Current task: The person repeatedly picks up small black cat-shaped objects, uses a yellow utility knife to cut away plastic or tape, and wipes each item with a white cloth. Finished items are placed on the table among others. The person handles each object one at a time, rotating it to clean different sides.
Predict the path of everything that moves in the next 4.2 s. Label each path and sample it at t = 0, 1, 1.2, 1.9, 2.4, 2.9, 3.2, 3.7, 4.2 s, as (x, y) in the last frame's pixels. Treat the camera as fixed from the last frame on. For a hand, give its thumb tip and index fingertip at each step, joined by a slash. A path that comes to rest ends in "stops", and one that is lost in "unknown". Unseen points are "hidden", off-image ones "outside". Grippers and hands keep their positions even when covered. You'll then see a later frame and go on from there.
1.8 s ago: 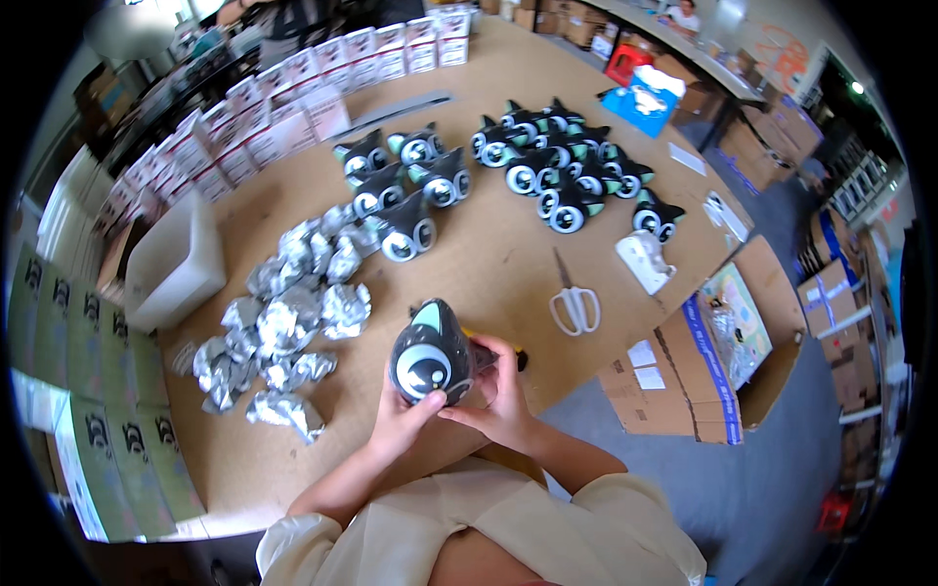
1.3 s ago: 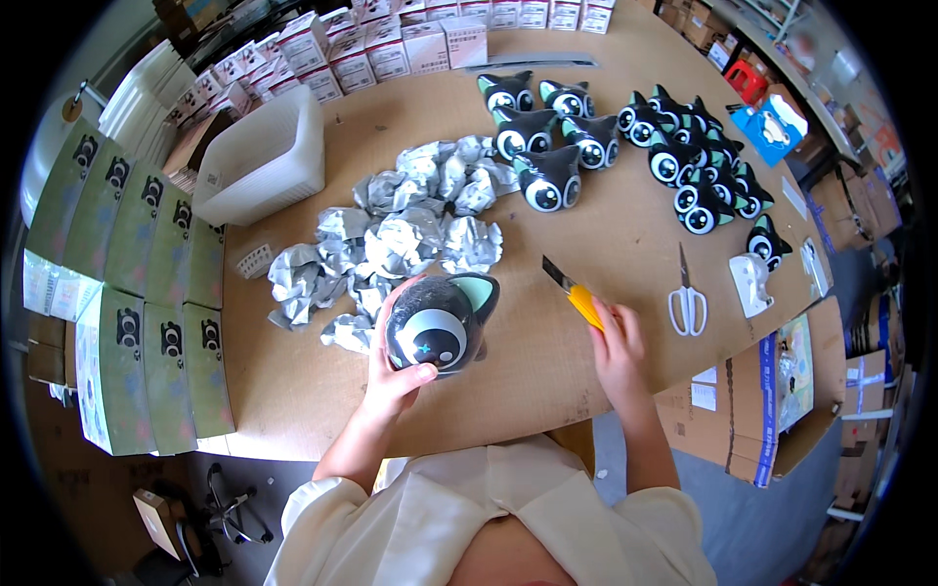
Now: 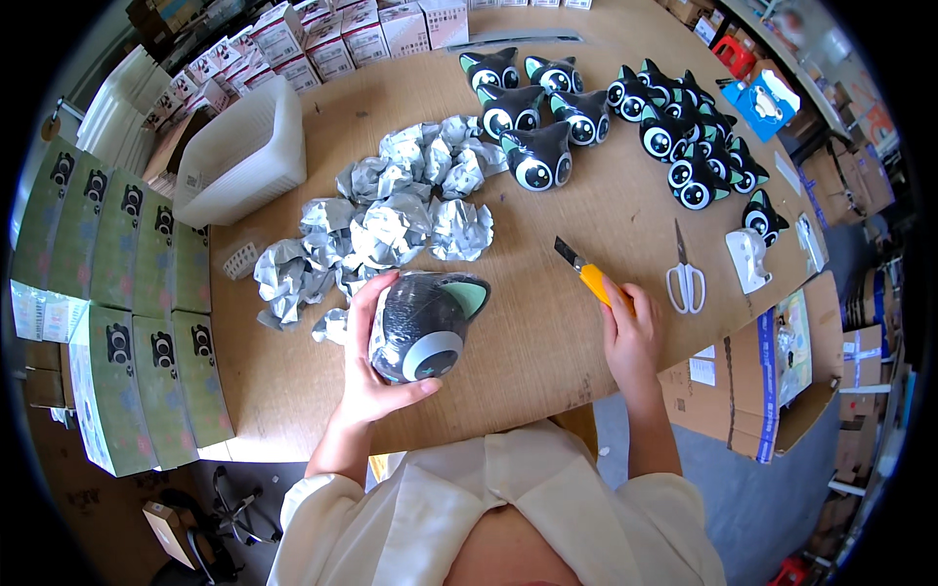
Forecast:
black cat-head case, half with ears: (428, 315) (490, 332) (494, 335) (452, 362) (453, 312) (434, 309) (436, 307) (455, 320) (477, 331)
black cat-head case, rounded half: (409, 349) (465, 341) (469, 347) (450, 323) (459, 296) (442, 285) (442, 281) (460, 293) (482, 298)
yellow utility knife: (594, 278) (606, 296) stops
clear plastic wrap with label: (416, 325) (490, 321) (491, 326) (488, 345) (487, 328) (466, 316) (477, 307) (496, 314) (502, 313)
left hand: (436, 386)/(390, 275) (481, 368)/(502, 330) (482, 372)/(509, 344) (400, 338)/(472, 305) (493, 369)/(430, 267) (470, 357)/(406, 266) (479, 333)/(397, 275) (486, 364)/(425, 277) (485, 390)/(448, 273)
right hand: (605, 310)/(609, 282) (524, 312)/(514, 276) (531, 314)/(511, 289) (537, 313)/(533, 296) (493, 343)/(513, 347) (520, 319)/(530, 286) (482, 330)/(487, 281) (509, 326)/(509, 312) (505, 318)/(509, 270)

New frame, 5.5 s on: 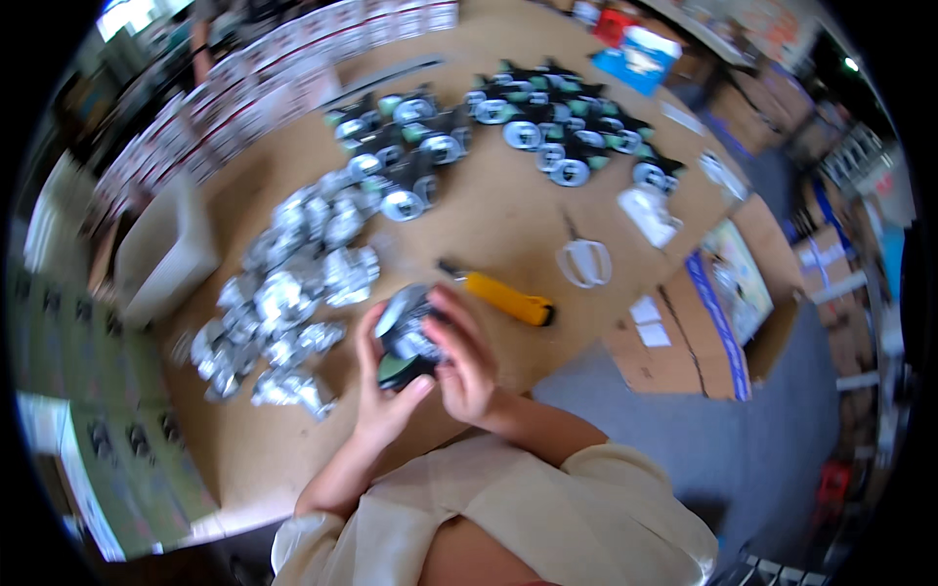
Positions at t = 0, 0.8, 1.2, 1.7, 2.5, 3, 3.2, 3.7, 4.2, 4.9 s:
black cat-head case, half with ears: (406, 352) (484, 303) (456, 325) (372, 353) (328, 392) (313, 374) (299, 376) (278, 379) (256, 382) (277, 381)
black cat-head case, rounded half: hidden (500, 279) (509, 325) (408, 363) (355, 390) (427, 303) (416, 316) (392, 328) stops
clear plastic wrap with label: (415, 321) (728, 272) (750, 288) hidden hidden hidden hidden hidden hidden hidden
crumpled gray paper: hidden hidden hidden hidden (343, 388) (316, 371) (300, 374) (293, 384) (331, 333) (368, 318)
crumpled gray paper: hidden hidden hidden hidden hidden hidden hidden hidden (282, 376) (313, 374)
left hand: (431, 379)/(381, 305) (434, 279)/(494, 276) (467, 368)/(471, 270) (426, 409)/(362, 301) (326, 421)/(318, 354) (258, 378)/(303, 342) (245, 384)/(290, 346) (285, 415)/(261, 351) (261, 420)/(230, 355) (276, 414)/(261, 358)
right hand: (440, 352)/(430, 315) (718, 274)/(745, 269) (571, 351)/(583, 258) (411, 390)/(392, 325) (369, 427)/(333, 350) (432, 332)/(422, 272) (416, 338)/(399, 280) (309, 401)/(266, 374) (333, 358)/(304, 329) (287, 384)/(280, 366)

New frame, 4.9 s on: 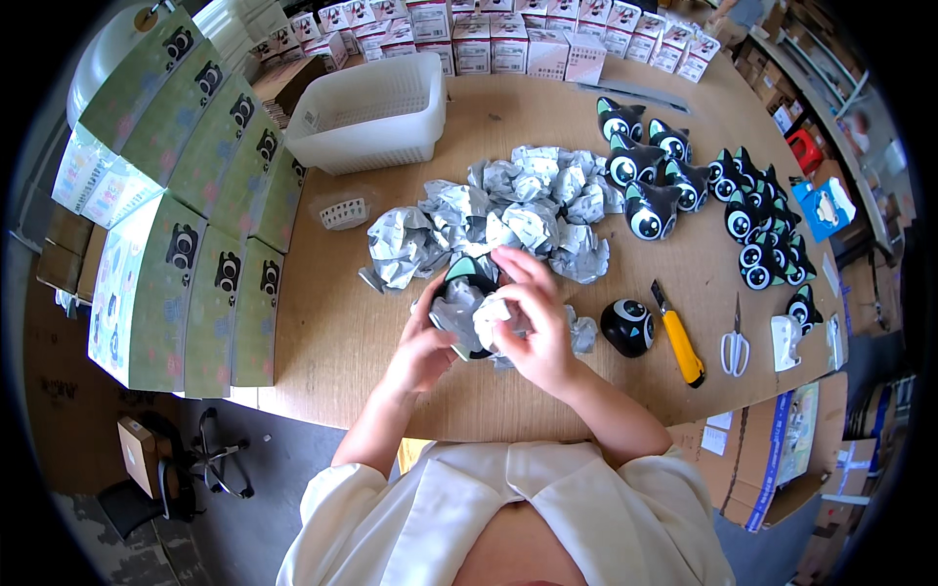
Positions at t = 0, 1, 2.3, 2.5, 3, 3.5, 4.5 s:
black cat-head case, half with ears: (465, 306) (485, 327) (463, 311) (485, 313) (532, 304) (548, 315) (579, 346)
black cat-head case, rounded half: (627, 327) (627, 327) (627, 325) (623, 325) (565, 328) (563, 325) (573, 322)
crumpled gray paper: (494, 318) hidden (560, 341) (560, 341) hidden hidden hidden
crumpled gray wrapping: (457, 312) (481, 332) (517, 350) (517, 350) hidden hidden hidden
left hand: (449, 337)/(454, 274) (465, 353)/(468, 293) (444, 322)/(460, 287) (464, 325)/(480, 284) (495, 305)/(511, 271) (566, 354)/(533, 282) (560, 321)/(553, 305)
right hand: (493, 317)/(500, 297) (497, 330)/(510, 321) (638, 327)/(653, 294) (623, 355)/(641, 307) (556, 367)/(597, 301) (562, 360)/(589, 291) (552, 372)/(605, 295)

